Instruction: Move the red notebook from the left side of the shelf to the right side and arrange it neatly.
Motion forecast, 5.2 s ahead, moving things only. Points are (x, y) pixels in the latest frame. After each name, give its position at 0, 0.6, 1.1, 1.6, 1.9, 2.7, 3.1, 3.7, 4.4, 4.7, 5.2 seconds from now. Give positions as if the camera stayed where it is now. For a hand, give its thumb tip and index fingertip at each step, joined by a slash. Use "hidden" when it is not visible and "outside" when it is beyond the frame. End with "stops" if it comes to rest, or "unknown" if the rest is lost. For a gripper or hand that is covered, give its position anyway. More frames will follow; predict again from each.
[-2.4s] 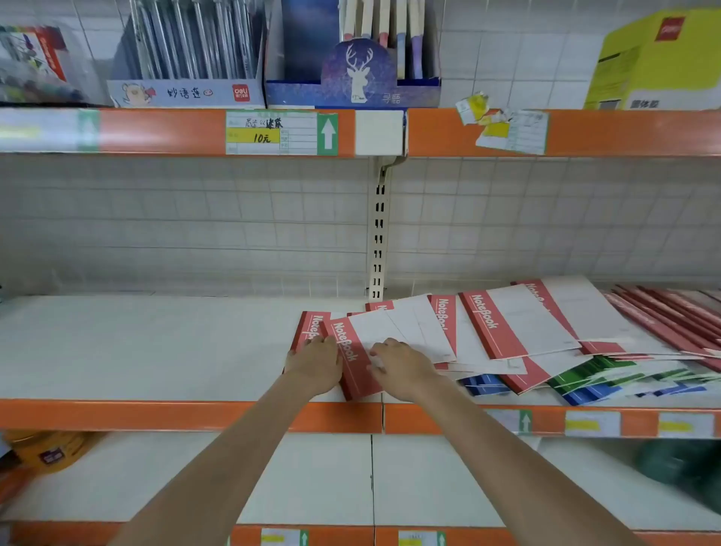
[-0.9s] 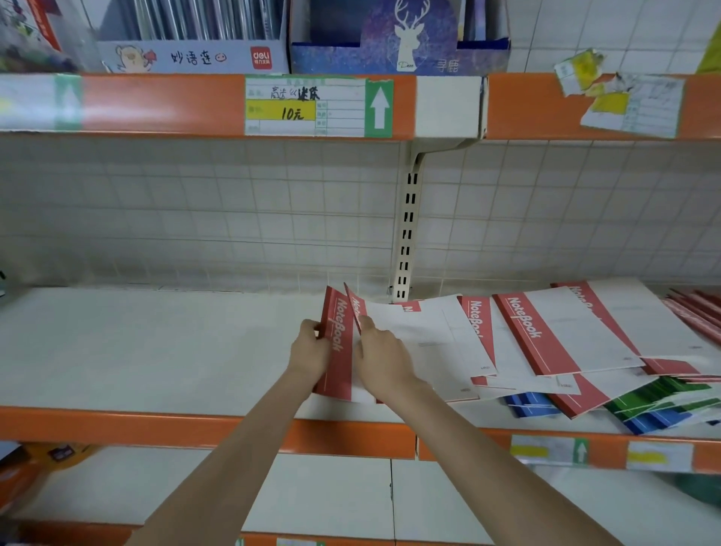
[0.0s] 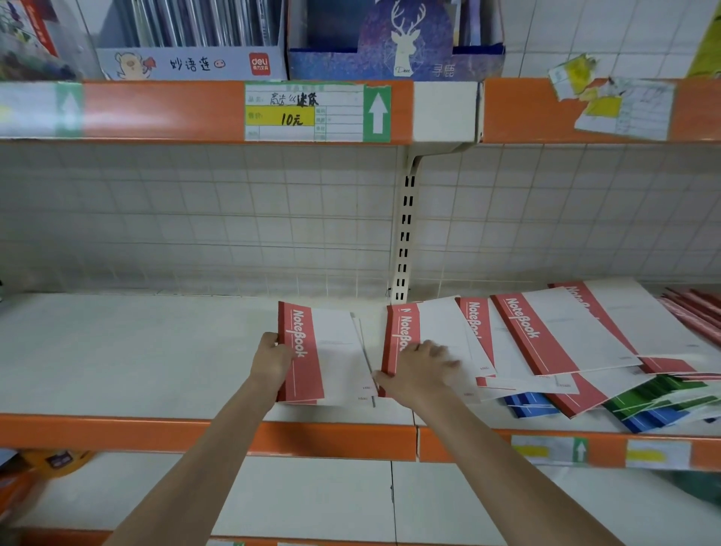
stack of red and white notebooks: (324, 355) (367, 360) (364, 360) (361, 314) (361, 324) (504, 397) outside outside outside outside hidden
left hand: (289, 351)/(286, 339) (325, 348)/(328, 345) (334, 361)/(325, 344) (328, 317)/(327, 297) (343, 323)/(339, 311) (462, 371)/(464, 366) outside outside outside outside outside
right hand: (374, 371)/(419, 339) (337, 350)/(342, 339) (359, 355)/(355, 350) (379, 329)/(379, 308) (375, 325)/(375, 314) (549, 396)/(538, 392) outside unknown

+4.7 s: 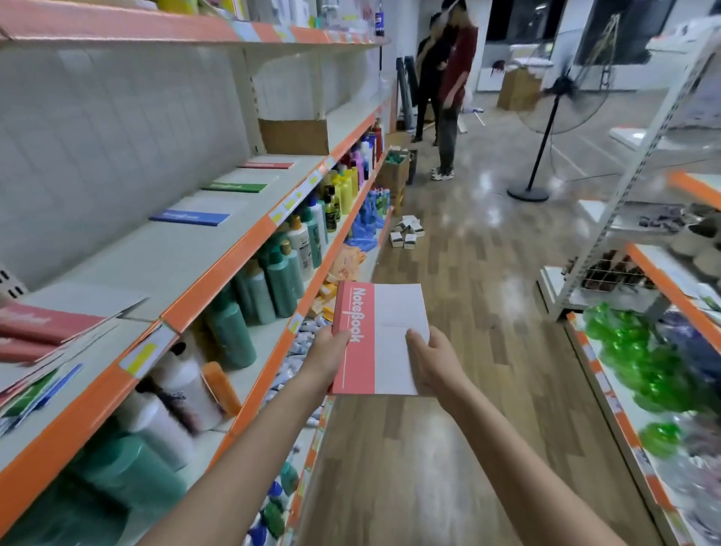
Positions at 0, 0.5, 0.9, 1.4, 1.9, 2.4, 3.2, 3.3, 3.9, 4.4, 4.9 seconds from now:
stack of red and white notebooks: (381, 339) (418, 279) (430, 254) (421, 213) (421, 194) (413, 178) (356, 175) (350, 174) (312, 168) (282, 165) (268, 165)
left hand: (350, 330)/(361, 328) (397, 267)/(406, 266) (414, 243)/(420, 244) (409, 199)/(415, 200) (412, 180)/(416, 177) (407, 165)/(405, 167) (355, 161)/(358, 158) (349, 160)/(351, 158) (317, 153)/(318, 153) (289, 148)/(286, 154) (269, 154)/(272, 157)
right hand: (411, 329)/(405, 333) (442, 265)/(436, 270) (452, 242)/(447, 246) (439, 202)/(435, 208) (436, 184)/(434, 190) (428, 164)/(426, 167) (369, 154)/(364, 158) (363, 151)/(357, 157) (323, 146)/(323, 151) (294, 144)/(292, 152) (284, 143)/(287, 150)

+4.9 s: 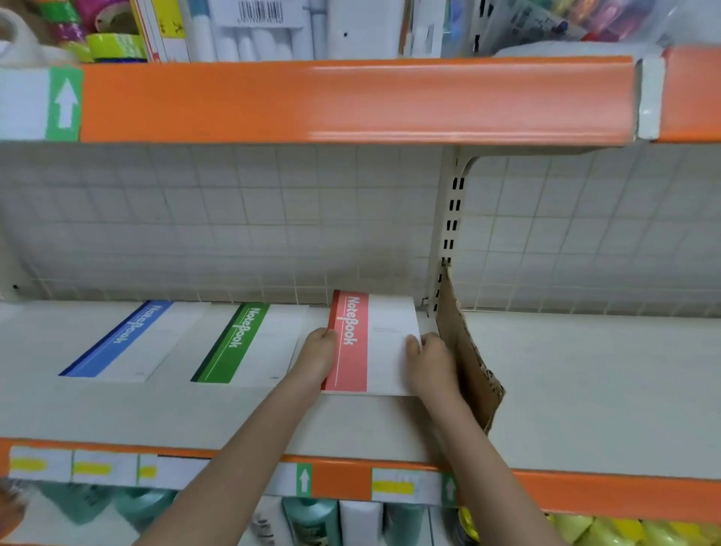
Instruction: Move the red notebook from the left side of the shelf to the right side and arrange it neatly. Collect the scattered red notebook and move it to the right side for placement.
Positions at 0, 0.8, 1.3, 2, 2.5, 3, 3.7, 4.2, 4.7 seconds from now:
left hand: (331, 336)/(347, 342) (340, 339)/(342, 344) (360, 355)/(338, 342) (362, 391)/(355, 349) (265, 361)/(267, 346) outside outside outside outside
right hand: (411, 335)/(414, 351) (413, 337)/(416, 343) (368, 354)/(414, 332) (363, 384)/(406, 332) (295, 367)/(298, 348) (54, 436)/(59, 403) outside outside outside

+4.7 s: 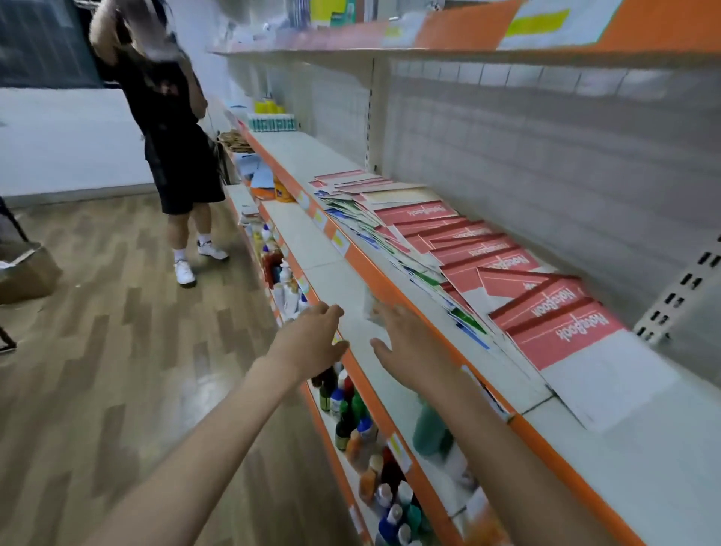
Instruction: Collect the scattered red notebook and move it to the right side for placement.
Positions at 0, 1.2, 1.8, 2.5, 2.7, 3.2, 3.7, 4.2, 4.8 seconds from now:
stack of red and white notebooks: (586, 355) (571, 344) (576, 352) (580, 359) (580, 358) (569, 348) (572, 339) (577, 301) (572, 272)
left hand: (349, 336)/(342, 304) (546, 298)/(552, 281) (544, 306)/(555, 286) (550, 312)/(565, 297) (543, 305)/(564, 297) (521, 288)/(559, 282) (577, 291)/(586, 303) (556, 263)/(573, 255) (552, 240)/(561, 232)
right hand: (373, 332)/(372, 300) (555, 316)/(566, 314) (541, 308)/(579, 315) (570, 317)/(577, 324) (564, 323)/(571, 327) (531, 294)/(546, 301) (549, 293)/(589, 268) (606, 298)/(636, 309) (589, 274)/(585, 273)

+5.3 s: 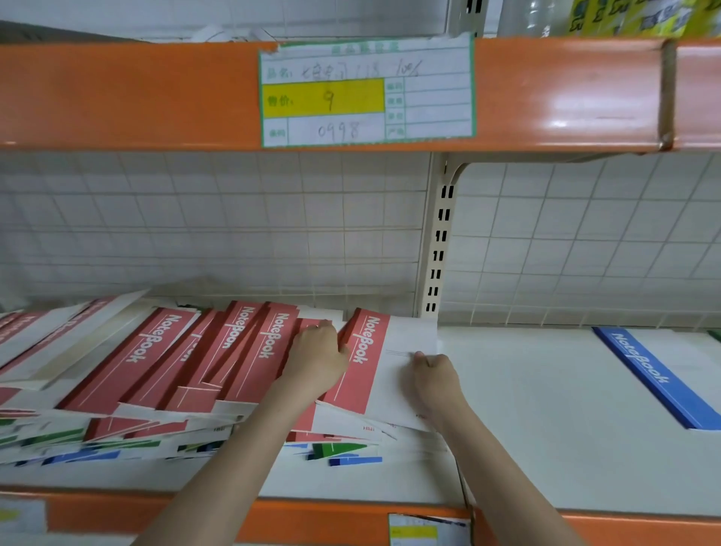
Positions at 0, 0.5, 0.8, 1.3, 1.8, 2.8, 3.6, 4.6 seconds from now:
stack of red and white notebooks: (381, 367) (376, 321) (354, 322) (380, 338) (572, 423) outside outside outside
left hand: (345, 335)/(334, 341) (340, 311)/(335, 300) (322, 307)/(322, 294) (338, 300)/(342, 308) (527, 366)/(536, 383) outside outside outside
right hand: (421, 352)/(414, 375) (405, 321)/(415, 320) (372, 321)/(369, 310) (405, 328)/(416, 353) (662, 431)/(643, 453) unknown

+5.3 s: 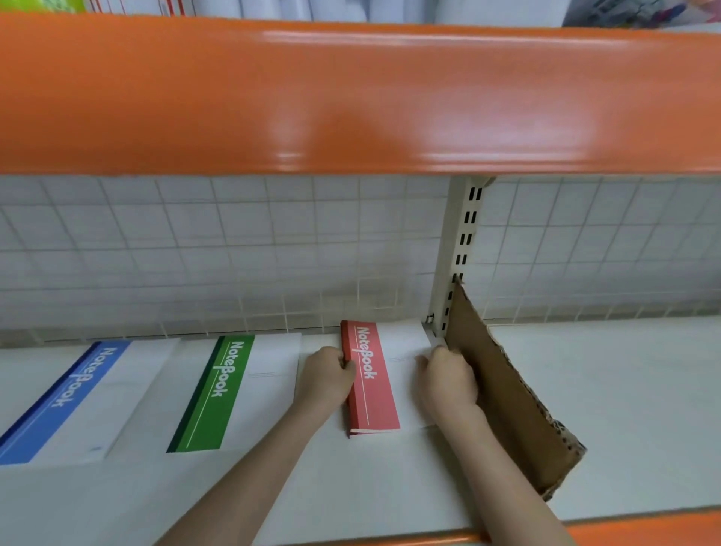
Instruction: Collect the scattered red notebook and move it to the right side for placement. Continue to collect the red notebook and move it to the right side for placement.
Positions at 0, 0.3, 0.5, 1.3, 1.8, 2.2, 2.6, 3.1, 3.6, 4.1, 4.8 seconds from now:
left hand: (351, 357)/(347, 372) (349, 359)/(345, 378) (354, 359)/(346, 378) (379, 440)/(368, 404) (386, 427)/(365, 396) (248, 385)/(250, 373) outside/(2, 459) outside outside outside outside
right hand: (424, 348)/(433, 357) (421, 351)/(432, 360) (396, 360)/(440, 339) (392, 437)/(427, 346) (376, 427)/(425, 342) (279, 387)/(289, 366) (51, 468)/(70, 432) outside outside outside outside

